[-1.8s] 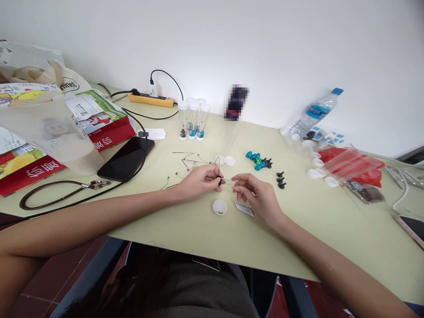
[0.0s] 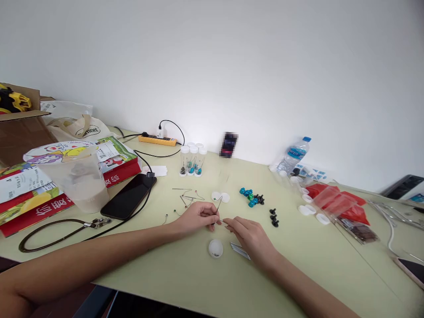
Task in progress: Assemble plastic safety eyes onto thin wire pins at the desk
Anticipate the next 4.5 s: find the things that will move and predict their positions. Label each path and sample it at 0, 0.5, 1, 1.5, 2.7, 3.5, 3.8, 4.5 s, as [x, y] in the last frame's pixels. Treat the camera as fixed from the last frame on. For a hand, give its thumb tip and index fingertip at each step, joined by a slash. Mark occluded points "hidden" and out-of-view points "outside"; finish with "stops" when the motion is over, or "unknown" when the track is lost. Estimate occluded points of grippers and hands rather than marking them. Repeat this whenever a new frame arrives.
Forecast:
left hand: [221, 218]/[218, 222] [220, 216]/[218, 219] [220, 217]/[219, 220] [220, 225]/[217, 218] [220, 217]/[217, 221] [218, 219]/[218, 222] [217, 227]/[220, 222] [219, 223]/[217, 221]
right hand: [233, 228]/[223, 223] [234, 227]/[228, 228] [230, 229]/[228, 228] [233, 223]/[228, 227] [232, 218]/[225, 218] [233, 230]/[224, 225] [231, 231]/[226, 229] [224, 230]/[219, 219]

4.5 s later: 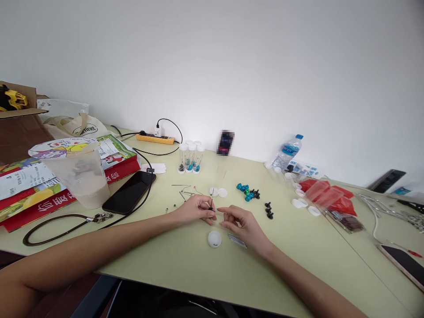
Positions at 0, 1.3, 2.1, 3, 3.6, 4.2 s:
thin metal pin: [218, 221] [225, 211] [223, 216] stops
left hand: [218, 215]/[215, 213] [214, 203]/[216, 206] [214, 205]/[215, 205] [214, 209]/[212, 206] [215, 204]/[215, 205] [216, 213]/[216, 209]
right hand: [223, 221]/[217, 212] [234, 206]/[229, 203] [233, 202]/[226, 204] [236, 202]/[229, 202] [250, 195]/[247, 195] [264, 195]/[256, 195]

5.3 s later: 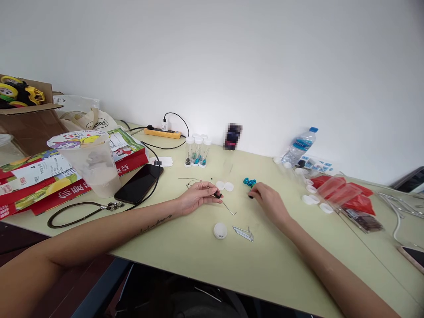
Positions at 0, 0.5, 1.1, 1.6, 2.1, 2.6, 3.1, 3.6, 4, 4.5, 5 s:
wire pin with black safety eye: [217, 195] [219, 195] [223, 199] [225, 194] [226, 197] [228, 199] stops
black plastic safety eye: [251, 196] [239, 199] [232, 194] [237, 195] [237, 194] [235, 200] stops
left hand: [216, 189]/[218, 192] [218, 195]/[218, 192] [223, 202]/[223, 197] [225, 193]/[224, 190] [224, 195]/[224, 192] [225, 197]/[226, 194] [226, 199]/[227, 197] [226, 200]/[226, 197] [226, 199]/[226, 196] [228, 201]/[227, 198] [228, 202]/[227, 198]
right hand: [252, 191]/[255, 196] [244, 198]/[245, 202] [236, 195]/[232, 192] [239, 193]/[238, 196] [240, 196]/[229, 188] [234, 202]/[236, 198] [235, 207]/[235, 206] [235, 208]/[235, 207] [235, 207]/[235, 205] stops

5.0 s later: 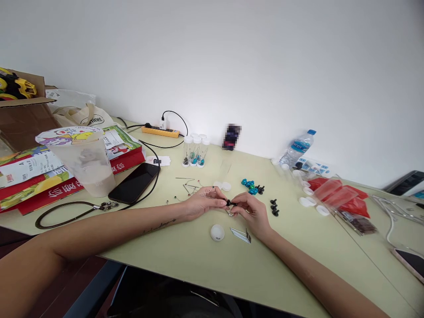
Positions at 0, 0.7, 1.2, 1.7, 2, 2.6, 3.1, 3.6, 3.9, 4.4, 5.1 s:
right hand: [233, 208]/[234, 204] [236, 204]/[232, 191] [235, 205]/[234, 202] [235, 204]/[234, 201] [236, 203]/[235, 201] [236, 199]/[236, 206] [233, 202]/[230, 196] [234, 203]/[233, 198] [234, 204]/[232, 199] [234, 204]/[235, 202] [235, 200]/[236, 199]

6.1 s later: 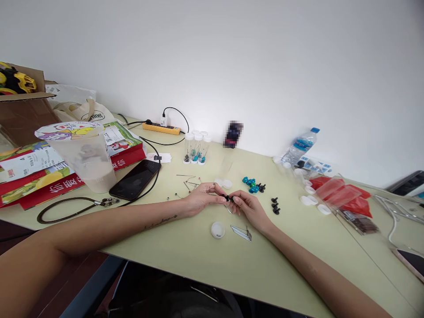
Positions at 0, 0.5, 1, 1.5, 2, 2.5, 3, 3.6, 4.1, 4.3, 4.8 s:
right hand: [235, 196]/[230, 199] [237, 195]/[230, 194] [236, 197]/[233, 202] [235, 199]/[232, 199] [233, 201]/[232, 196] [234, 200]/[232, 194] [235, 201]/[231, 197] [235, 200]/[232, 195] stops

